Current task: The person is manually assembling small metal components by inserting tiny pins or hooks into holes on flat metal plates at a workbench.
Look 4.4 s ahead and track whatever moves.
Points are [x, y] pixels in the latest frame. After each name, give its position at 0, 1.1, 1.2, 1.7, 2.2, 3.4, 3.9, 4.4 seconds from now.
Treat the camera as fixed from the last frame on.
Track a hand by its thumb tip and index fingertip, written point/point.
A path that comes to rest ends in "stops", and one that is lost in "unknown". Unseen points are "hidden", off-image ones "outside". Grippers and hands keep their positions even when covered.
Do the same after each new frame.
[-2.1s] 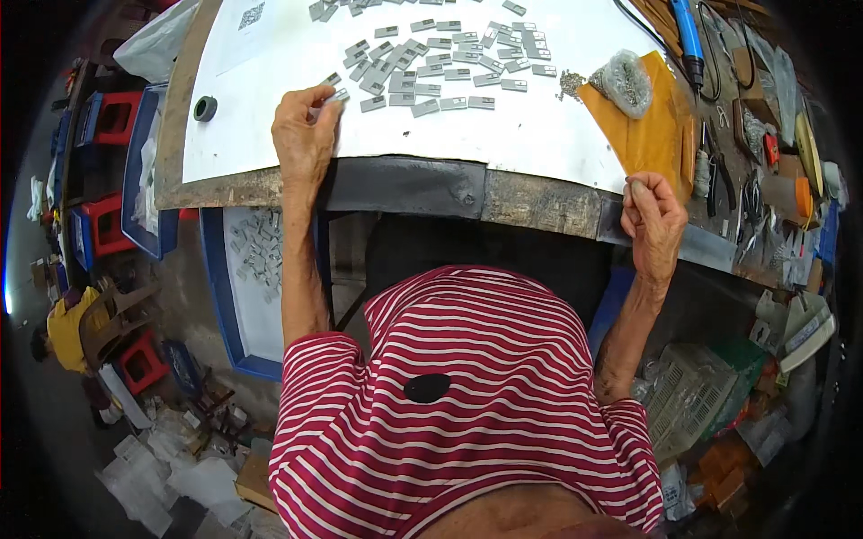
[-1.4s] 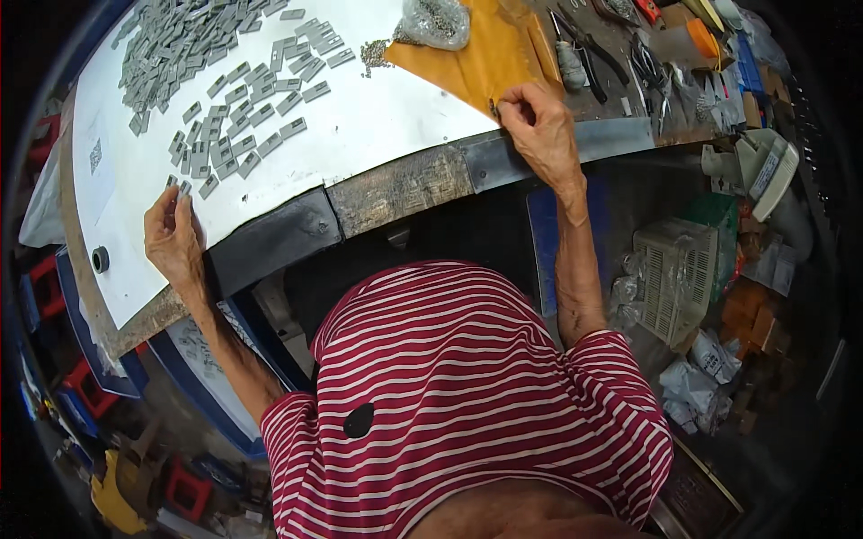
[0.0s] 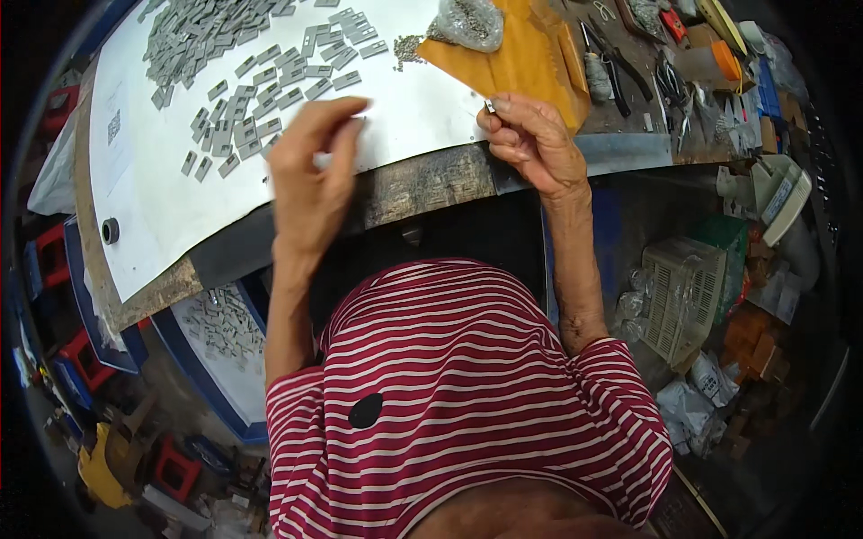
gray rectangular plate: hidden hidden hidden outside [331, 2] [455, 129] stops
tiny metal clip: [489, 106] [464, 117] [465, 113] [471, 119] [473, 117] [476, 133] [474, 131] [466, 135]
left hand: [352, 123]/[361, 104] [452, 108]/[445, 129] [449, 106]/[442, 130] [410, 58]/[402, 67] [322, 4]/outside [442, 123]/[456, 119] [447, 135]/[457, 122] [450, 143]/[450, 121]
right hand: [508, 103]/[492, 107] [483, 110]/[468, 119] [480, 110]/[467, 118] [484, 111]/[483, 123] [487, 112]/[482, 123] [488, 126]/[483, 130] [490, 126]/[483, 129] [475, 130]/[471, 136]

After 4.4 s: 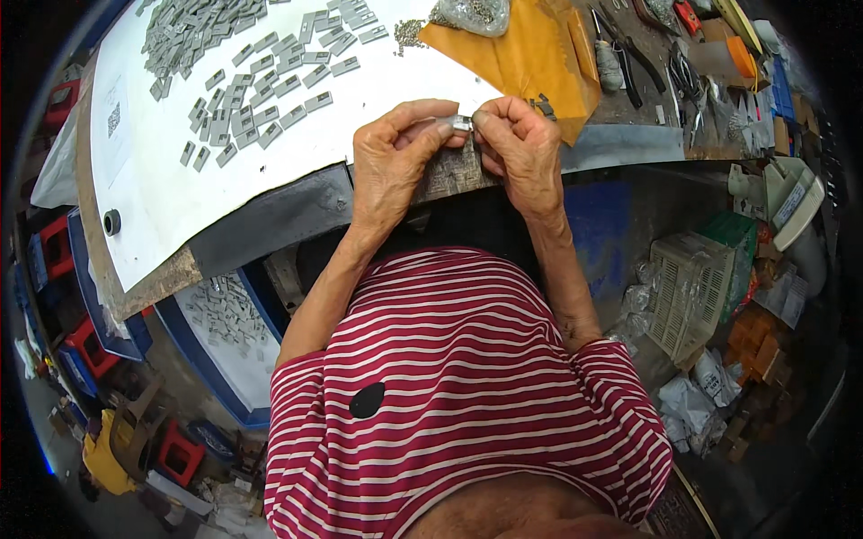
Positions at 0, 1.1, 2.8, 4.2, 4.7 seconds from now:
gray rectangular plate: [457, 123] [455, 130] [458, 142] [446, 134] [245, 168]
left hand: [451, 131]/[452, 108] [453, 137]/[456, 113] [453, 143]/[462, 125] [447, 144]/[447, 126] [253, 169]/[244, 162]
right hand: [479, 117]/[475, 123] [477, 124]/[477, 130] [475, 130]/[477, 142] [468, 124]/[466, 122] [468, 133]/[463, 129]

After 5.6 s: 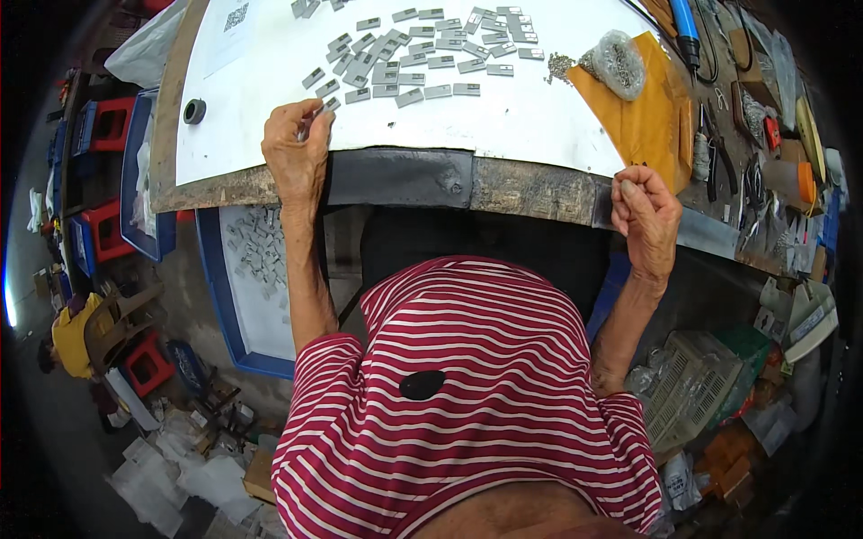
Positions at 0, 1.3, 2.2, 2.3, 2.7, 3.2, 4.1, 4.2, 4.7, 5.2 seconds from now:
gray rectangular plate: hidden hidden hidden hidden hidden outside [587, 156] [591, 157] [596, 157] [596, 163]
tiny metal clip: hidden hidden hidden hidden hidden [660, 147] [661, 150] [661, 151] [641, 158] [612, 164]
left hand: [326, 114]/[319, 102] [323, 94]/[324, 86] outside outside outside outside [584, 158]/[592, 145] [587, 162]/[598, 148] [592, 164]/[604, 148] [590, 165]/[598, 157]
right hand: [627, 182]/[620, 176] [650, 163]/[656, 166] [659, 159]/[661, 164] [661, 161]/[662, 164] [664, 147]/[658, 152] [666, 144]/[660, 151] [666, 152]/[660, 152] [667, 152]/[661, 154] [646, 159]/[644, 157] [619, 169]/[618, 160]

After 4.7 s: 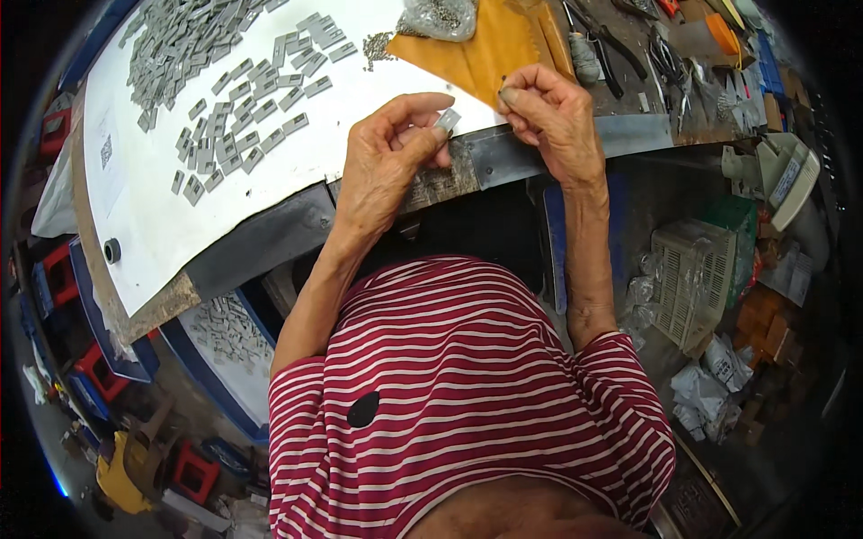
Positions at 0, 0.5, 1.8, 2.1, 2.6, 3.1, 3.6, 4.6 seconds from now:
gray rectangular plate: [446, 121] [450, 127] [447, 141] [441, 135] [443, 135] [331, 141] [227, 190] [166, 162]
tiny metal clip: [502, 94] [467, 119] [451, 140] [448, 131] hidden hidden hidden hidden
left hand: [443, 131]/[453, 107] [443, 134]/[451, 119] [444, 136]/[448, 117] [437, 143]/[440, 123] [429, 146]/[430, 126] [326, 156]/[319, 138] [230, 199]/[218, 190] [164, 167]/[162, 162]
right hand: [508, 93]/[506, 91] [476, 120]/[473, 111] [456, 140]/[460, 135] [457, 128]/[456, 127] [457, 119]/[451, 123] [521, 79]/[522, 75] [518, 74]/[525, 73] [524, 71]/[525, 76]

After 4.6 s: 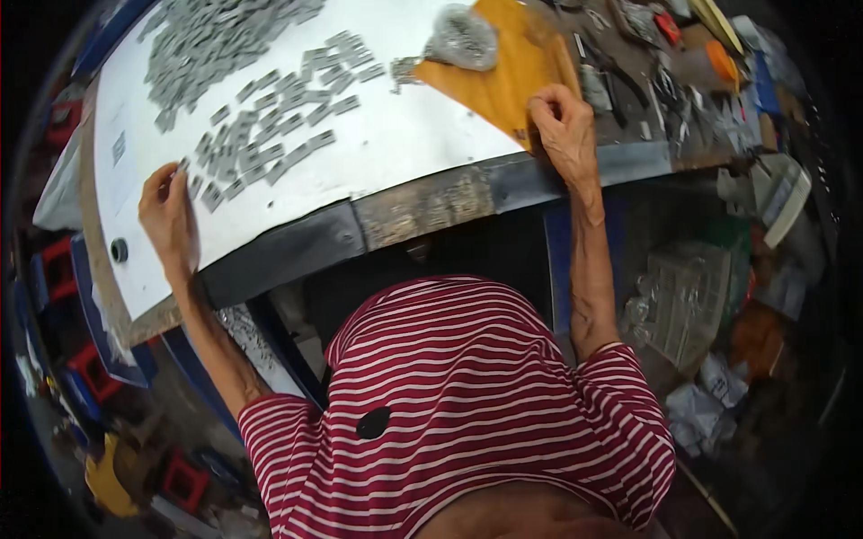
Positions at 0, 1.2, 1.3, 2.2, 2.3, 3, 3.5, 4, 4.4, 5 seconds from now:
gray rectangular plate: hidden hidden hidden hidden [278, 32] [403, 90] [468, 168] [462, 178] stops
tiny metal clip: hidden hidden hidden hidden [511, 112] [507, 116] [501, 138] [496, 156] [493, 157] [493, 148]
left hand: [179, 172]/[177, 167] [168, 163]/[165, 145] [182, 138]/[181, 121] [268, 36]/[263, 33] [274, 34]/[265, 33] [392, 94]/[397, 80] [457, 170]/[459, 161] [449, 182]/[452, 172] unknown
right hand: [537, 101]/[538, 105] [526, 111]/[523, 101] [525, 111]/[520, 103] [523, 105]/[510, 113] [526, 106]/[514, 113] [522, 123]/[510, 114] [512, 142]/[503, 133] [503, 155]/[495, 145] [500, 161]/[489, 147] [500, 151]/[495, 142]

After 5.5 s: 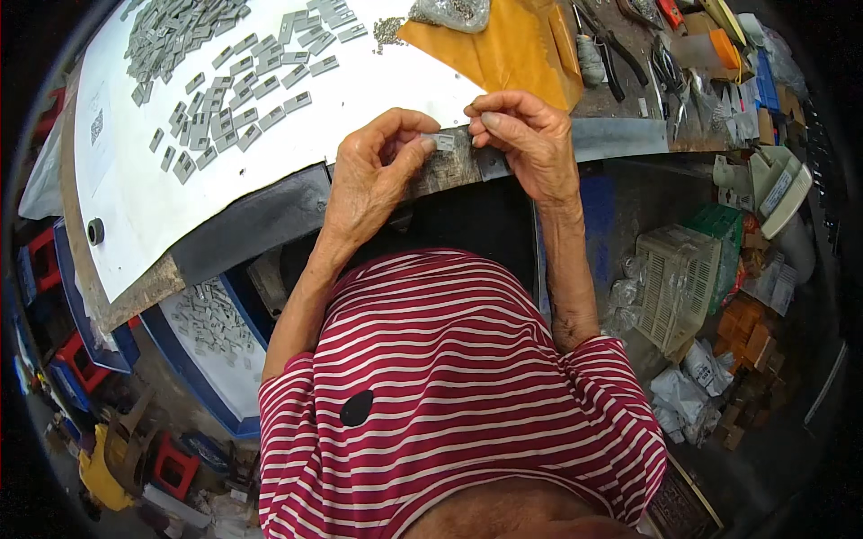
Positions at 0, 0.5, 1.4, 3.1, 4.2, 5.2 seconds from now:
gray rectangular plate: [442, 141] [443, 142] [444, 147] [452, 131] stops
tiny metal clip: [475, 113] [470, 116] [456, 129] hidden [461, 125] [458, 128]
left hand: [430, 144]/[433, 135] [430, 144]/[433, 135] [434, 149]/[444, 141] [441, 133]/[441, 134] [429, 133]/[437, 119] [441, 135]/[443, 115]
right hand: [492, 114]/[479, 101] [476, 122]/[470, 104] [466, 130]/[464, 103] [466, 132]/[466, 126] [471, 125]/[468, 124] [470, 125]/[468, 130]

